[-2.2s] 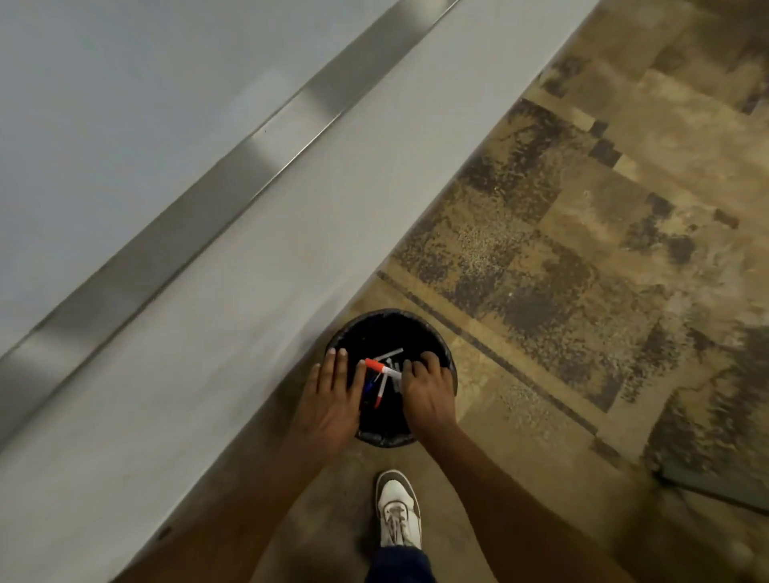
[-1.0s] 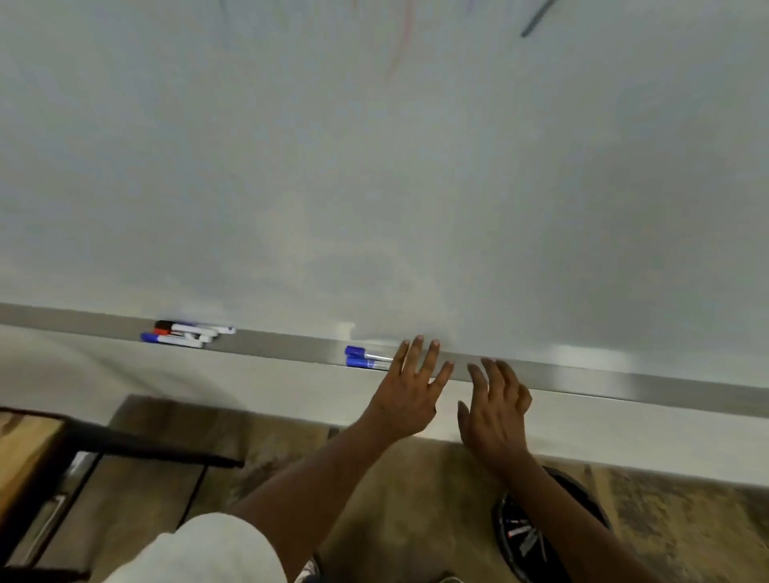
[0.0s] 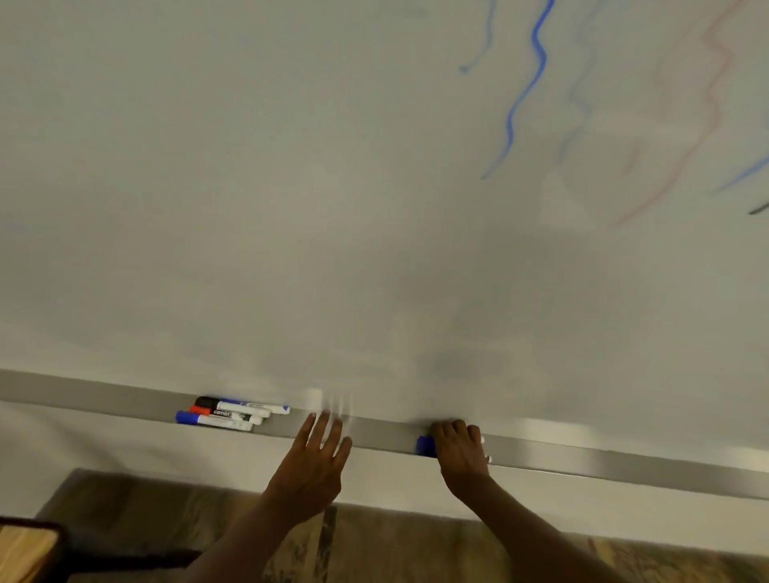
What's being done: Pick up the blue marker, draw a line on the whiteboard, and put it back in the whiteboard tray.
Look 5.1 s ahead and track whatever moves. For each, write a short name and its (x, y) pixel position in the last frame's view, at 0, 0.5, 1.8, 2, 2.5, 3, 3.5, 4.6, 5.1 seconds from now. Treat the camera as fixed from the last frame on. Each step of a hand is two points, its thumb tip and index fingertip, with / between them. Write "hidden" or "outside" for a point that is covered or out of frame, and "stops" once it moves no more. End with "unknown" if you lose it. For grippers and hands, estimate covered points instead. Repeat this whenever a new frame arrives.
dark blue-capped white marker: (454, 445) (448, 375) (597, 98) (619, 116) (717, 83) (684, 52) (679, 164) (593, 247) (610, 279)
left hand: (333, 471)/(339, 444) (396, 389)/(403, 358) outside outside outside outside outside (548, 196)/(577, 101) (510, 263)/(622, 73)
right hand: (452, 474)/(441, 451) (417, 387)/(412, 380) (592, 121)/(611, 12) (643, 124)/(636, 7) outside/(677, 18) outside (656, 115)/(654, 142) (543, 209)/(547, 155) (534, 242)/(530, 194)

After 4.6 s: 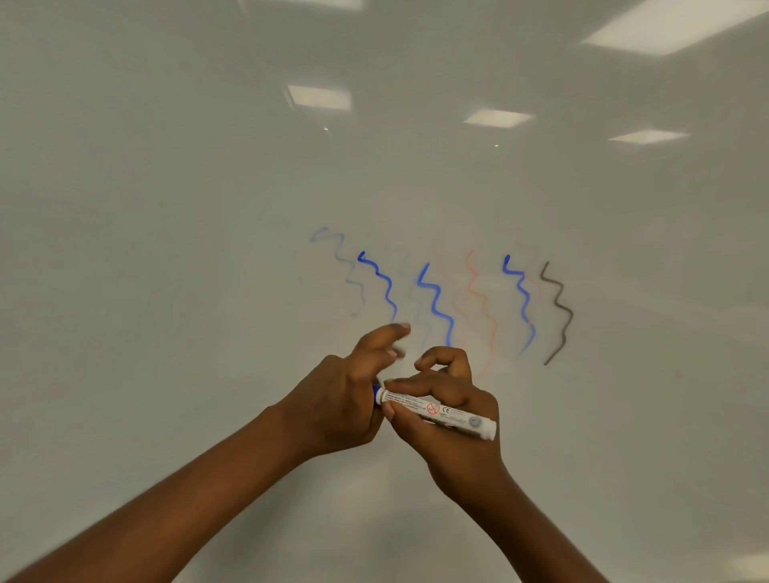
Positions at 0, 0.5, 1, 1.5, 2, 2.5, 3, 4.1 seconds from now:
dark blue-capped white marker: (433, 411) (426, 434) (408, 452) (398, 463) (285, 536) outside outside outside
left hand: (402, 387)/(403, 339) (382, 432)/(391, 354) (334, 405)/(363, 322) (365, 418)/(361, 355) (266, 515)/(261, 509) outside outside outside
right hand: (387, 402)/(386, 374) (380, 423)/(371, 402) (370, 437)/(367, 409) (354, 447)/(350, 414) (282, 544)/(294, 502) outside outside outside

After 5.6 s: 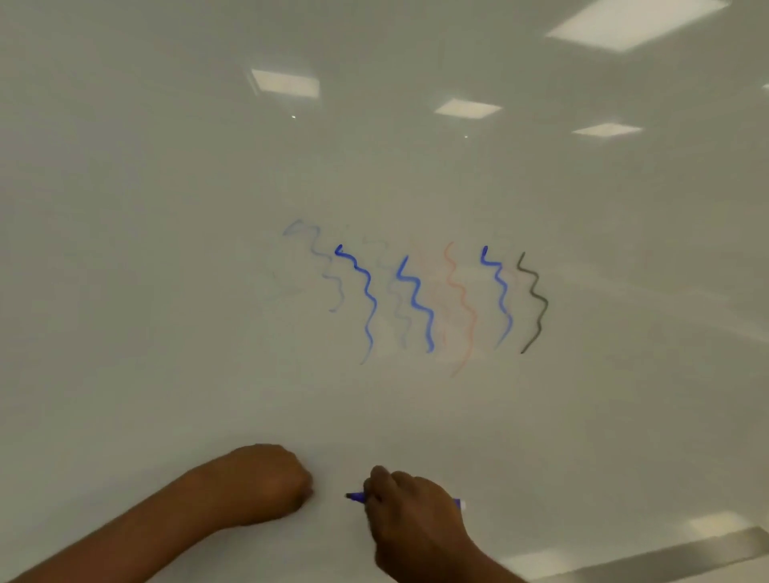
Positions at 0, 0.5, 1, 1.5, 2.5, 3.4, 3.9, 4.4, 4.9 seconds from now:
blue-capped white marker: (406, 500) (405, 353) (458, 354) (416, 260) (424, 379) (391, 407) (361, 430) (335, 451) (294, 532)
left hand: (316, 480)/(299, 480) (346, 378)/(315, 390) (311, 299)/(329, 258) (295, 288)/(306, 229) (324, 362)/(318, 282) (355, 378)/(353, 314) unknown
right hand: (383, 514)/(381, 515) (397, 369)/(376, 345) (405, 322)/(408, 337) (393, 246)/(397, 234) (382, 363)/(390, 357) (354, 392)/(347, 382) unknown

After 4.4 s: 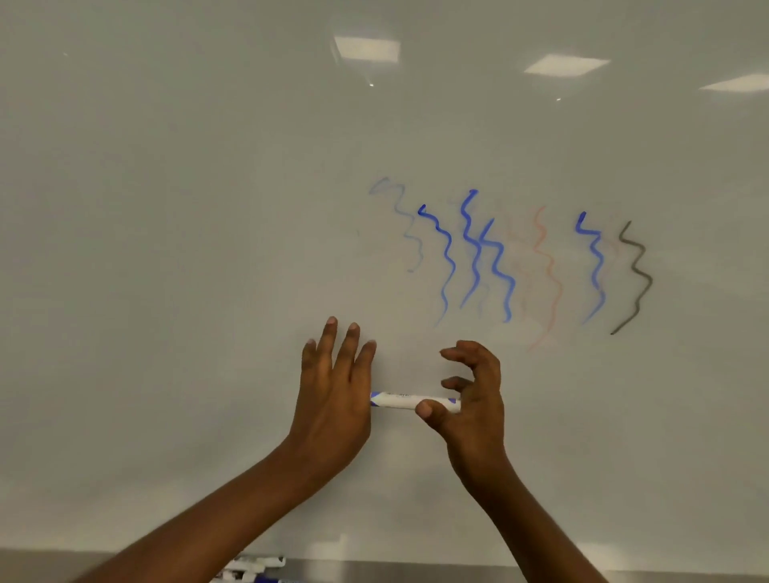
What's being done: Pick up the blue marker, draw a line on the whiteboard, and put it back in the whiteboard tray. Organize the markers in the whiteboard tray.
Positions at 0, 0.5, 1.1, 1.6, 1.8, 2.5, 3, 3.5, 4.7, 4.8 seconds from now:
blue-capped white marker: (406, 402) (361, 470) (339, 567) (319, 576) (314, 573) (388, 570) stops
blue-capped marker with black and white barrel: hidden (203, 576) (203, 576) (203, 576) (203, 576) (203, 576) (213, 577) (288, 582) (264, 578) (262, 579)
left hand: (355, 406)/(359, 349) (326, 494)/(326, 435) outside/(293, 560) outside outside outside/(181, 579) outside/(177, 572) outside/(258, 564) (264, 577)/(209, 549) (250, 566)/(196, 560)
right hand: (403, 404)/(434, 352) (370, 482)/(373, 459) outside/(351, 563) outside/(332, 582) outside/(327, 581) outside outside outside outside/(291, 579) outside/(290, 582)

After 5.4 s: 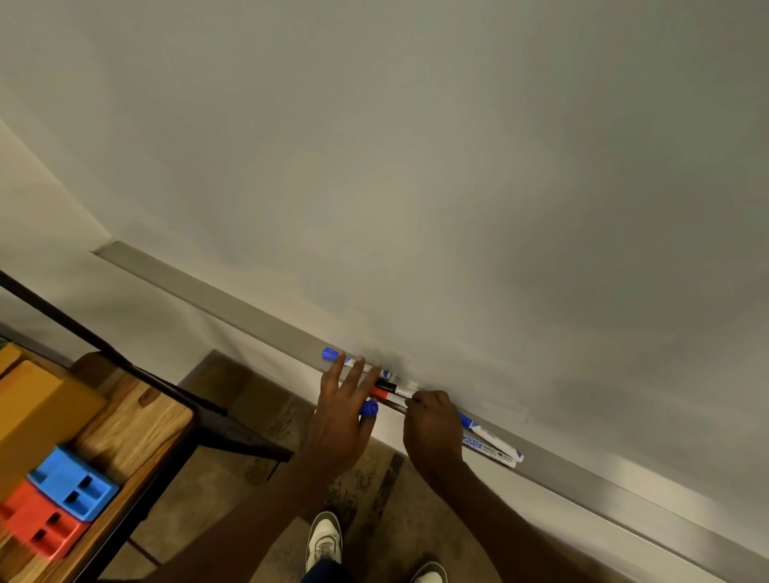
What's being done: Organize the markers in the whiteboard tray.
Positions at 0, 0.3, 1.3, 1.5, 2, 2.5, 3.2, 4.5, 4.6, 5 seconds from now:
blue-capped marker with black and white barrel: (361, 410) (340, 421) (375, 421) (343, 418) (324, 422) (331, 407) (340, 397) (348, 415) (340, 415) (334, 400)
red-capped marker with black and white barrel: (396, 400) (398, 403) (387, 401) (361, 409) (344, 412) (358, 392) (352, 379) (364, 403) (357, 400) (350, 385)
black-capped white marker: (404, 392) (404, 392) (404, 392) (404, 392) (395, 394) (374, 375) hidden (363, 391) (355, 389) (357, 388)
left hand: (378, 401)/(374, 357) (361, 460)/(372, 389) (390, 411)/(389, 376) (362, 443)/(378, 392) (348, 463)/(358, 398) (352, 431)/(366, 371) (352, 388)/(344, 361) (362, 409)/(359, 370) (349, 408)/(346, 378) (348, 398)/(340, 368)
right hand: (405, 439)/(409, 420) (416, 425)/(413, 399) (371, 428)/(372, 409) (387, 426)/(389, 399) (408, 423)/(406, 383) (372, 403)/(376, 391) (369, 418)/(363, 400) (349, 424)/(353, 397) (344, 423)/(345, 402) (360, 404)/(364, 394)

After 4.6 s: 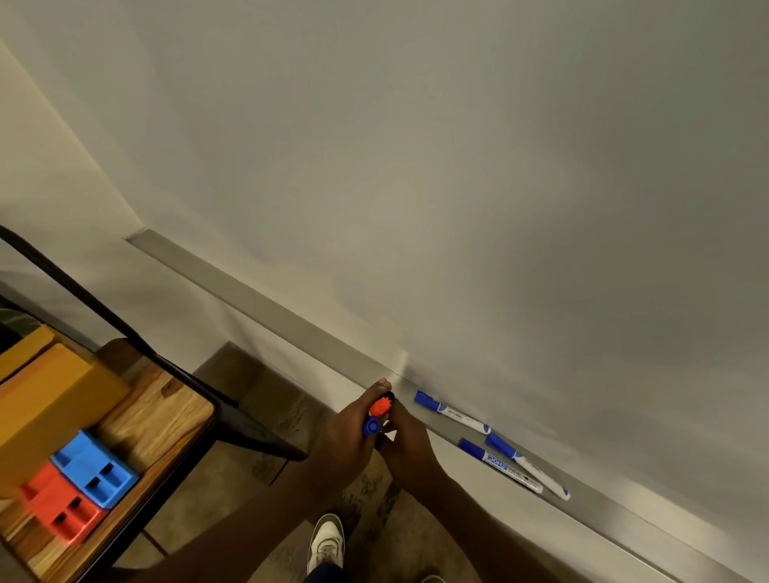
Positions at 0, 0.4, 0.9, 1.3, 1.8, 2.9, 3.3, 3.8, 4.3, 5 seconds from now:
blue-capped marker with black and white barrel: (371, 427) (366, 410) (328, 399) (310, 391) (323, 379) (325, 376) (318, 384) (300, 386) (325, 380) (355, 370)
red-capped marker with black and white barrel: (380, 409) (370, 391) (334, 382) (316, 374) (329, 364) (351, 356) (363, 366) (367, 373) (367, 373) (342, 360)
black-capped white marker: (390, 402) (388, 399) (359, 377) (347, 366) (357, 371) (336, 360) stops
left hand: (377, 418)/(374, 386) (375, 408)/(368, 375) (332, 387)/(337, 355) (316, 388)/(310, 356) (325, 381)/(325, 349) (342, 367)/(335, 340) (329, 372)/(317, 351) (305, 406)/(313, 360) (314, 404)/(318, 357) (354, 375)/(321, 322)
right hand: (370, 433)/(371, 411) (386, 414)/(389, 404) (380, 391)/(379, 373) (378, 394)/(373, 387) (378, 417)/(375, 393) (353, 383)/(354, 374) (384, 417)/(380, 391) (390, 424)/(387, 400) (386, 420)/(382, 392) (348, 380)/(350, 377)

